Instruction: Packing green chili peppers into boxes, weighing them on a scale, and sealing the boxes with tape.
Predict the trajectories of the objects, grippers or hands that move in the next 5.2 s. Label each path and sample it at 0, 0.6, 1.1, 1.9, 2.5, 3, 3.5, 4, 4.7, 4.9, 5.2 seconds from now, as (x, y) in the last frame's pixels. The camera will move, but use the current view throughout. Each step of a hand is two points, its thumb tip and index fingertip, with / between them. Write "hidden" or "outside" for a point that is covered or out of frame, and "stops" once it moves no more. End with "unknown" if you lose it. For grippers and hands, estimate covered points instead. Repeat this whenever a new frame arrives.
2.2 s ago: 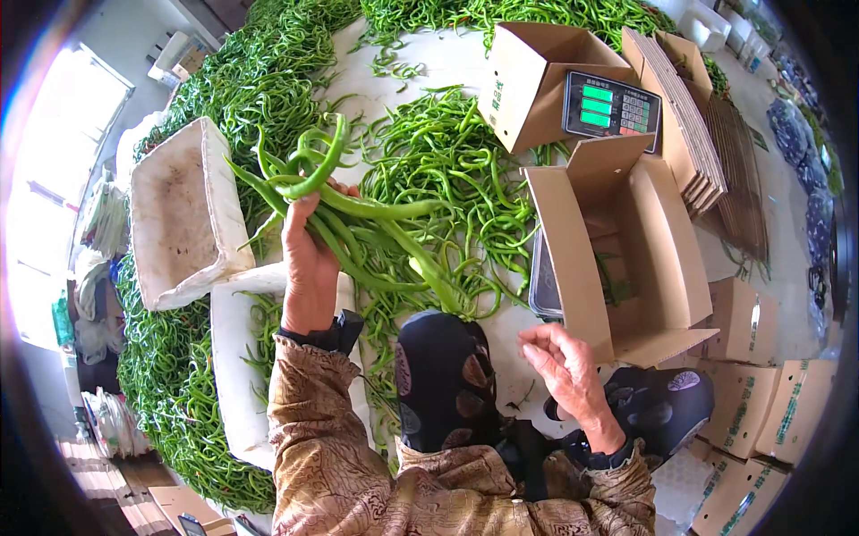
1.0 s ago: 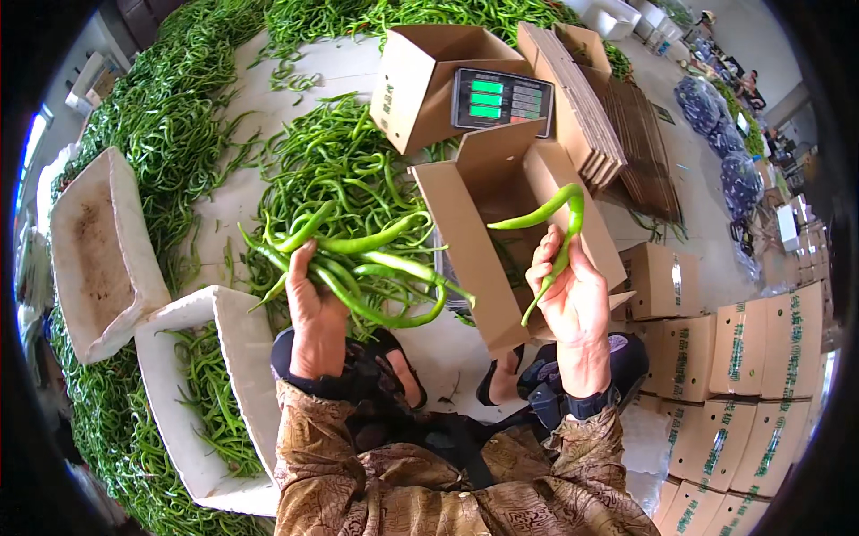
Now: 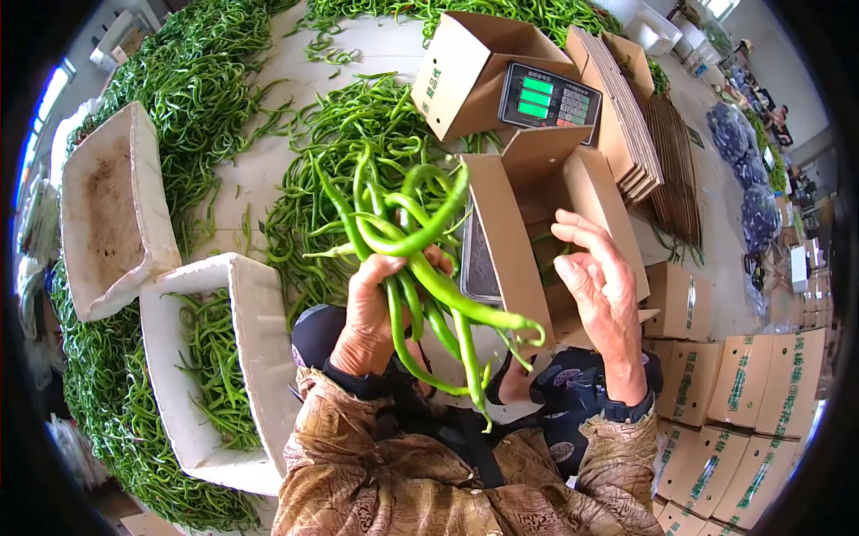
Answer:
bunch of green chili peppers: (413, 275) (442, 286) (453, 287) (433, 290) (436, 284) (427, 281) (433, 281) (412, 282) (415, 285) (393, 273) (405, 273)
curved green chili pepper: (423, 234) (533, 183) (548, 213) (589, 236) (536, 196) (597, 186) (576, 146) (487, 69) hidden hidden hidden
long hooked green chili pepper: hidden hidden hidden hidden (516, 218) (582, 204) (555, 175) hidden hidden hidden hidden
curled dark green chili pepper: hidden hidden hidden hidden hidden hidden hidden hidden hidden (497, 305) (573, 274)
left hand: (394, 256)/(426, 237) (461, 280)/(462, 249) (461, 282)/(468, 256) (434, 266)/(457, 255) (449, 267)/(454, 249) (429, 263)/(439, 244) (441, 253)/(451, 264) (417, 249)/(428, 246) (410, 246)/(437, 228) (373, 247)/(402, 208) (388, 250)/(416, 212)
right hand: (558, 262)/(560, 225) (550, 215)/(540, 198) (549, 245)/(549, 234) (572, 294)/(567, 290) (535, 216)/(513, 213) (611, 225)/(577, 210) (585, 192)/(542, 185) (478, 138)/(460, 121) (481, 289)/(444, 280) (506, 271)/(485, 263) (588, 246)/(564, 229)

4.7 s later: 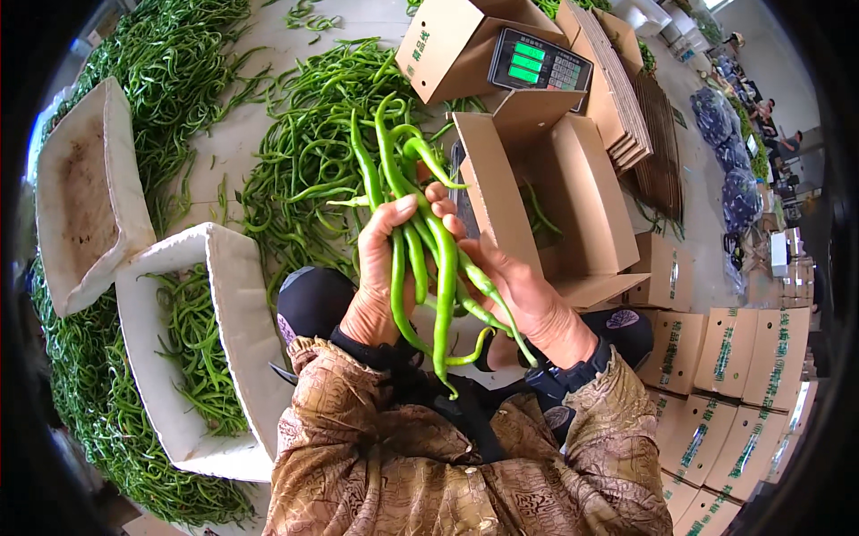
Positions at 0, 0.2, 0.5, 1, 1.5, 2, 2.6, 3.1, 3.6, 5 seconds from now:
bunch of green chili peppers: (413, 241) (391, 228) (403, 229) (425, 231) (442, 231) (428, 242) (446, 241) (429, 242) (473, 243) hidden
curled dark green chili pepper: hidden (496, 264) (573, 233) (542, 217) hidden hidden hidden hidden hidden hidden
handful of long green chili peppers: hidden hidden hidden hidden hidden (517, 218) (514, 239) (587, 179) hidden hidden
curved green chili pepper: hidden hidden hidden hidden hidden hidden hidden hidden (467, 309) (339, 240)
left hand: (409, 198)/(436, 182) (371, 199)/(400, 159) (387, 203)/(413, 165) (424, 206)/(439, 182) (454, 213)/(461, 175) (454, 208)/(459, 189) (484, 226)/(490, 215) (426, 183)/(469, 171) (456, 197)/(488, 192) (338, 233)/(340, 226)
right hand: (484, 245)/(441, 238) (506, 229)/(483, 221) (589, 205)/(563, 188) (562, 226)/(565, 204) (475, 257)/(462, 250) (511, 243)/(496, 232) (512, 250)/(491, 238) (593, 187)/(604, 164) (487, 258)/(473, 253) (666, 174)/(646, 150)

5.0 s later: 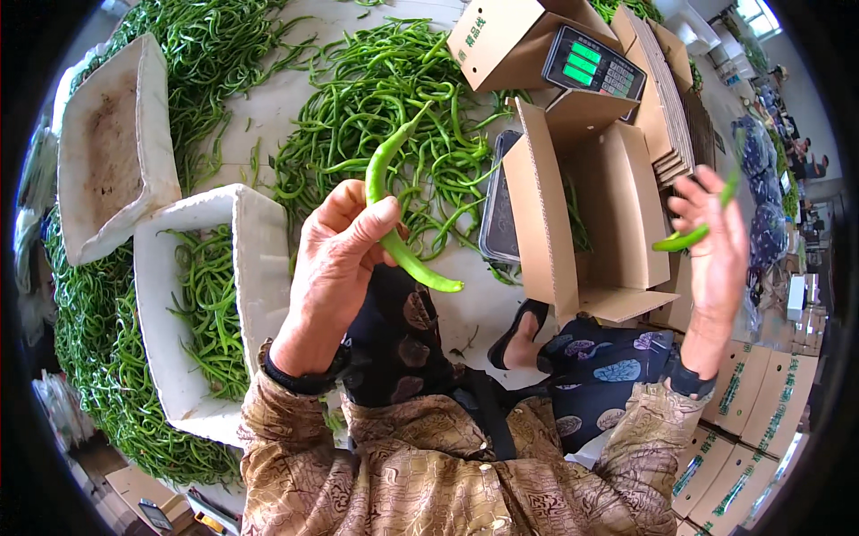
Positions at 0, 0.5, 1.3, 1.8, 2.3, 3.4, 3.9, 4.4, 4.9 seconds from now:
curved green chili pepper: (383, 214) (186, 269) hidden hidden hidden hidden hidden hidden hidden
long green chili pepper: hidden hidden hidden hidden (390, 231) (425, 250) (324, 228) hidden hidden
handful of green chili peppers: hidden hidden hidden hidden (453, 240) (449, 253) (463, 252) (463, 262) (478, 269)
left hand: (383, 208)/(384, 200) (172, 272)/(193, 228) (447, 247)/(434, 241) (393, 221)/(381, 214) (373, 256)/(371, 253) (430, 279)/(426, 265) (322, 261)/(315, 249) (306, 294)/(301, 286) (389, 267)/(394, 253)
right hand: (715, 198)/(697, 169) (495, 304)/(489, 284) (462, 282)/(462, 272) (459, 256)/(458, 241) (453, 249)/(463, 241) (441, 255)/(440, 252) (460, 253)/(456, 245) (459, 260)/(456, 252) (470, 283)/(477, 287)

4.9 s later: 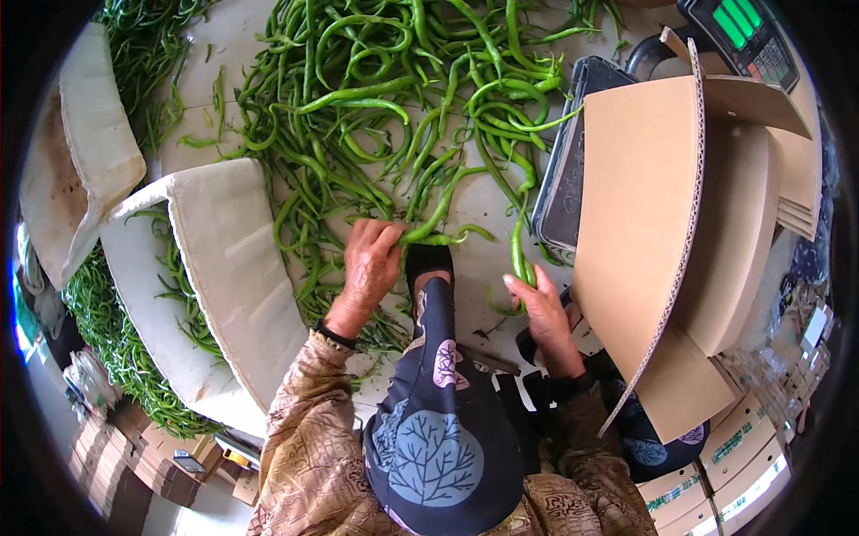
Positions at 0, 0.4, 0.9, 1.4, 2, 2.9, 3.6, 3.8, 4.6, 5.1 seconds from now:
handful of green chili peppers: (521, 255) (522, 277) (492, 285) (586, 449) (668, 516) (683, 441) (768, 415) (781, 405) (718, 390) (709, 404)
handful of straight green chili peppers: hidden hidden hidden (121, 507) outside (673, 438) hidden hidden hidden hidden
left hand: (399, 243)/(405, 227) (481, 189)/(496, 179) (362, 226)/(373, 200) unknown
right hand: (507, 277)/(515, 279) (531, 275)/(516, 279) (510, 309)/(501, 303) (576, 478)/(582, 448) outside/(654, 500) (620, 484)/(654, 441) (730, 453)/(764, 395) (737, 441)/(771, 389) (707, 414)/(730, 417) (698, 404)/(728, 402)

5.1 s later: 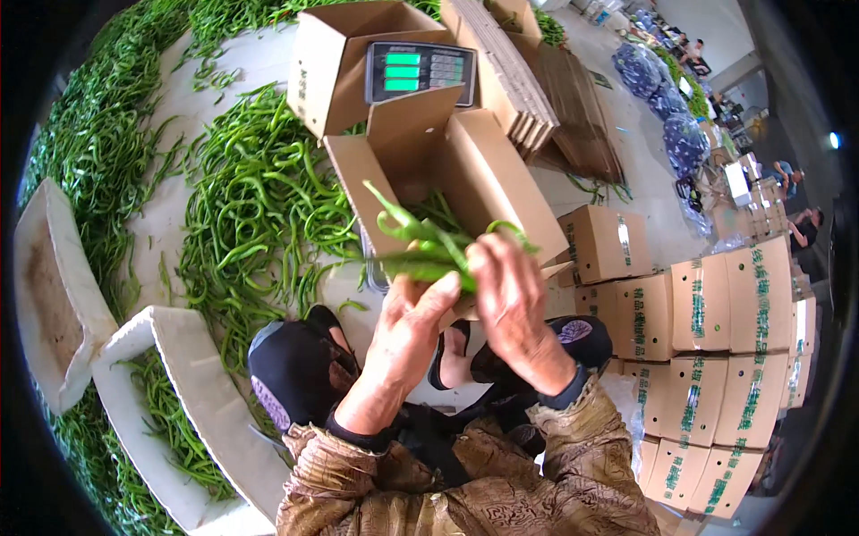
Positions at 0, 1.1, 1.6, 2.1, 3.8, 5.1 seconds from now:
bunch of curly green chili peppers: hidden hidden hidden hidden (155, 396) (232, 365)
left hand: (435, 274)/(433, 241) (321, 364)/(313, 361) (245, 341)/(243, 344) (236, 328)/(198, 333) (151, 394)/(148, 350) (221, 359)/(227, 314)
right hand: (475, 272)/(474, 245) (445, 391)/(431, 385) (448, 393)/(437, 387) (420, 406)/(409, 399) (330, 414)/(320, 406) (273, 412)/(266, 402)

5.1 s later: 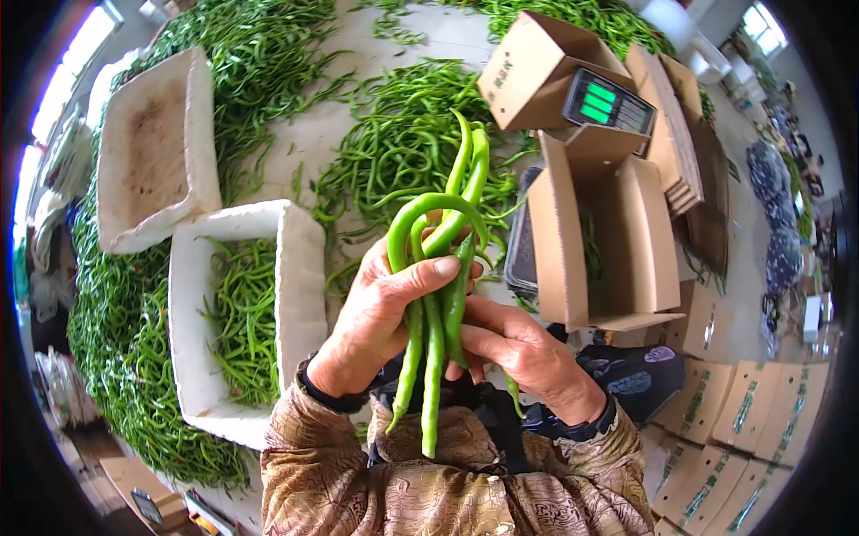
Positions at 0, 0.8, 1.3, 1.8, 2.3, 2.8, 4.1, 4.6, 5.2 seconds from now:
bunch of curly green chili peppers: (436, 275) (547, 291) (538, 282) (541, 287) (412, 280) (233, 310) (349, 297) (511, 321) (591, 309)
pair of green chili peppers: hidden hidden (579, 301) (565, 300) (579, 305) (558, 313) (547, 321) (625, 322) (614, 312)
left hand: (454, 261)/(458, 227) (553, 279)/(552, 253) (550, 277)/(559, 258) (544, 292)/(548, 275) (404, 245)/(414, 213) (226, 301)/(228, 280) (369, 331)/(373, 299) (523, 299)/(527, 290) (606, 299)/(614, 283)
right hand: (453, 334)/(434, 325) (546, 306)/(525, 301) (560, 306)/(550, 275) (543, 308)/(542, 296) (566, 316)/(556, 305) (556, 315)/(546, 309) (539, 327)/(524, 312) (625, 324)/(609, 299) (593, 338)/(607, 320)

